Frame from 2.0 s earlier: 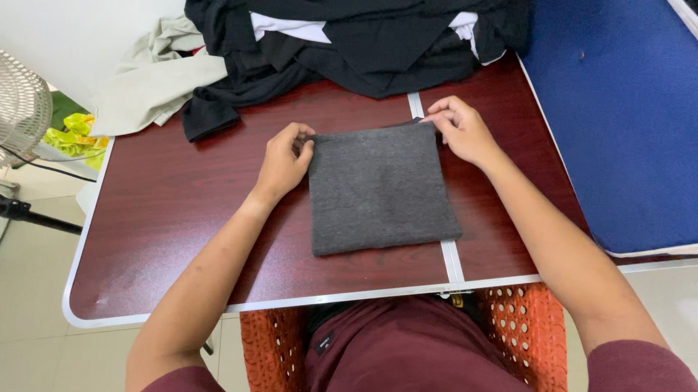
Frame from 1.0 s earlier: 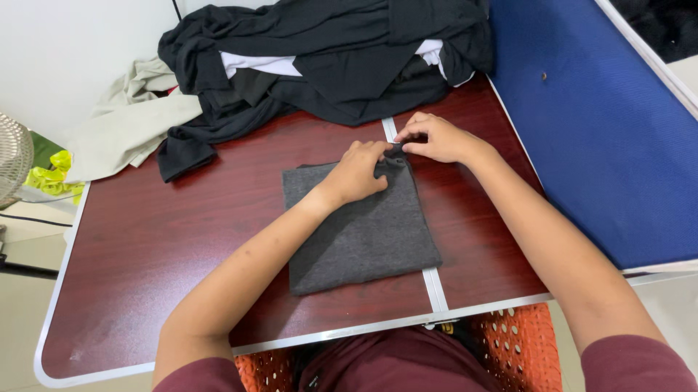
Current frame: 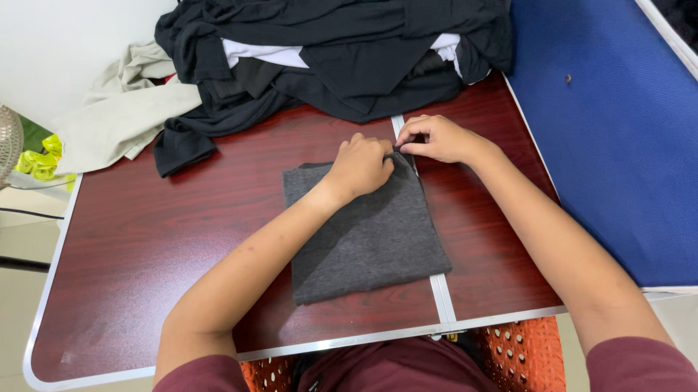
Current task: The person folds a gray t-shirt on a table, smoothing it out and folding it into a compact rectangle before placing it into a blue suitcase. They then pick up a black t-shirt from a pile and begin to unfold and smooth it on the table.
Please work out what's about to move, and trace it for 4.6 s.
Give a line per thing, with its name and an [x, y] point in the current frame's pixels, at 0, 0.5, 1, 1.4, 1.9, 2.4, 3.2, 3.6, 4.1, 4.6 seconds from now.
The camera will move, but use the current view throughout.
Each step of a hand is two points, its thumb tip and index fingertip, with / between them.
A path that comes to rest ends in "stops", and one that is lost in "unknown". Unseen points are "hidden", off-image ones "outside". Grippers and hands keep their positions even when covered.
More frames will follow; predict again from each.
gray t-shirt: [365, 231] [362, 232] [363, 227] [360, 225] [358, 216] [357, 223] [352, 212] [352, 224] [353, 209] [371, 215]
left hand: [387, 162]/[387, 158] [397, 157]/[404, 145] [391, 149]/[375, 139] [313, 182]/[299, 178] [300, 174]/[297, 169] [328, 216]/[316, 190] [342, 240]/[321, 200] [346, 215]/[335, 175] [329, 192]/[295, 156] [347, 218]/[346, 203]
right hand: [404, 152]/[400, 147] [403, 149]/[400, 147] [397, 158]/[398, 148] [393, 161]/[392, 155] [387, 145]/[387, 142] [385, 193]/[385, 167] [364, 240]/[388, 186] [345, 209]/[341, 173] [357, 179]/[381, 140] [379, 184]/[397, 150]

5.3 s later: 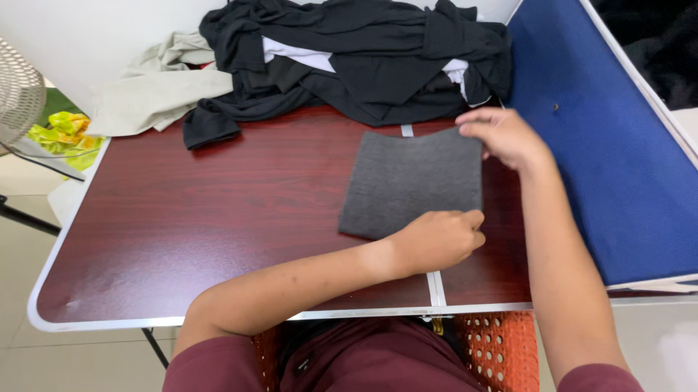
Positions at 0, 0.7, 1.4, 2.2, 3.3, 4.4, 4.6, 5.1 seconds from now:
gray t-shirt: [417, 183] [381, 216] [373, 209] [371, 206] [373, 212] [369, 209] stops
left hand: [467, 246]/[461, 246] [332, 251]/[340, 249] [320, 171]/[309, 174] [307, 165]/[306, 158] [319, 199]/[308, 161] [300, 154]/[299, 151] [301, 153]/[299, 149] [302, 151]/[303, 146]
right hand: [461, 129]/[457, 124] [321, 142]/[325, 145] [421, 163]/[426, 163] [418, 148]/[416, 134] [403, 179]/[418, 157] [410, 141]/[410, 134] [412, 141]/[412, 134] [402, 150]/[403, 144]

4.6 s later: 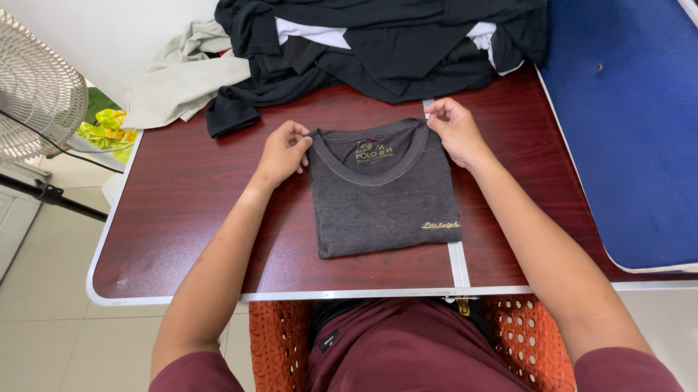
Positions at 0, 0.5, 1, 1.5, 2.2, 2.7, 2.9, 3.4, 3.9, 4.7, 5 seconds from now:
left hand: [311, 139]/[310, 136] [311, 138]/[313, 132] [310, 137]/[310, 129] [321, 166]/[308, 180] [324, 181]/[315, 177] [325, 182]/[313, 174] [325, 202]/[312, 208] [317, 204]/[309, 209] [319, 151]/[317, 136] [382, 212]/[368, 171] [371, 212]/[351, 170]
right hand: [427, 120]/[426, 112] [417, 130]/[418, 124] [424, 120]/[427, 114] [428, 153]/[440, 162] [429, 166]/[429, 166] [428, 168]/[426, 163] [438, 202]/[434, 196] [442, 200]/[447, 202] [423, 129]/[428, 128] [378, 197]/[388, 157] [383, 193]/[393, 153]

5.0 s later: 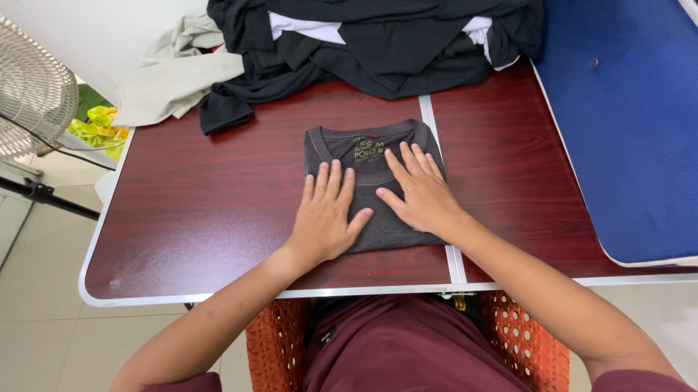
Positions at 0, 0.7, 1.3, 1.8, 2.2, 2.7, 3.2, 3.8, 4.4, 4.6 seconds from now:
left hand: [367, 211]/[346, 169] [378, 253]/[369, 207] [428, 293]/[444, 237] [389, 291]/[397, 228] [384, 309]/[392, 232] [337, 214]/[329, 200] [321, 190]/[297, 189] [317, 171]/[308, 187] [317, 180]/[320, 175] [321, 175]/[329, 172]
right hand: [380, 192]/[389, 151] [414, 232]/[396, 203] [420, 165]/[402, 142] [373, 189]/[345, 172] [315, 187]/[300, 160] [389, 132]/[390, 105] [423, 186]/[443, 142] [421, 173]/[428, 146] [435, 161]/[423, 165] [412, 165]/[406, 168]

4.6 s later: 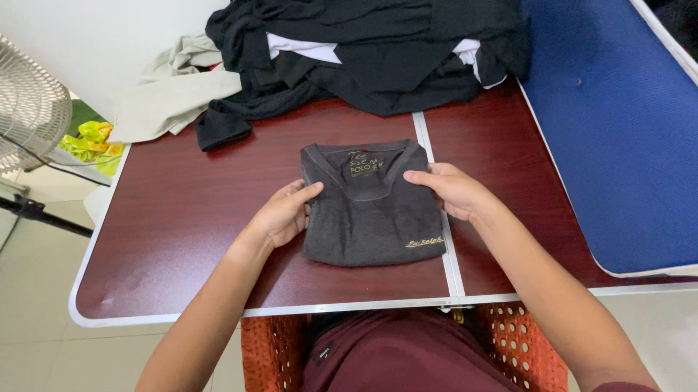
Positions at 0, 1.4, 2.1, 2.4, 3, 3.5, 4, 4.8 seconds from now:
gray t-shirt: [370, 205] outside outside outside outside outside outside outside
left hand: [320, 184]/[328, 182] outside outside outside outside outside outside outside
right hand: [408, 174]/[402, 178] outside outside outside outside outside outside outside

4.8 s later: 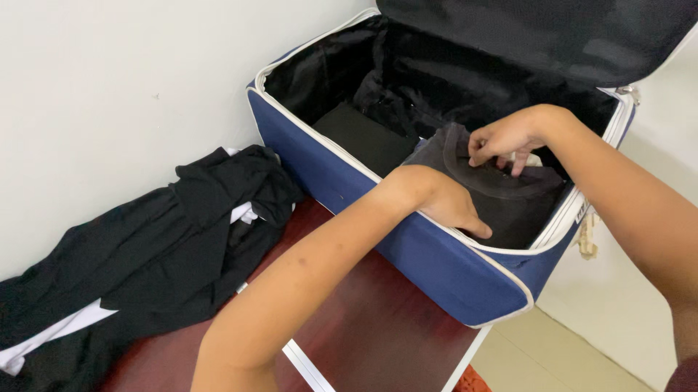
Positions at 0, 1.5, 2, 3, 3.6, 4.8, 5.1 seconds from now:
black t-shirt: [136, 242] [125, 260] [129, 348] outside outside outside outside
left hand: [486, 238]/[465, 237] [220, 311]/[190, 275] [174, 362]/[160, 342] outside outside outside outside
right hand: [471, 166]/[474, 165] [238, 215]/[229, 199] [235, 388]/[231, 369] [288, 339]/[285, 334] [280, 292]/[278, 291] [276, 354]/[272, 349] outside

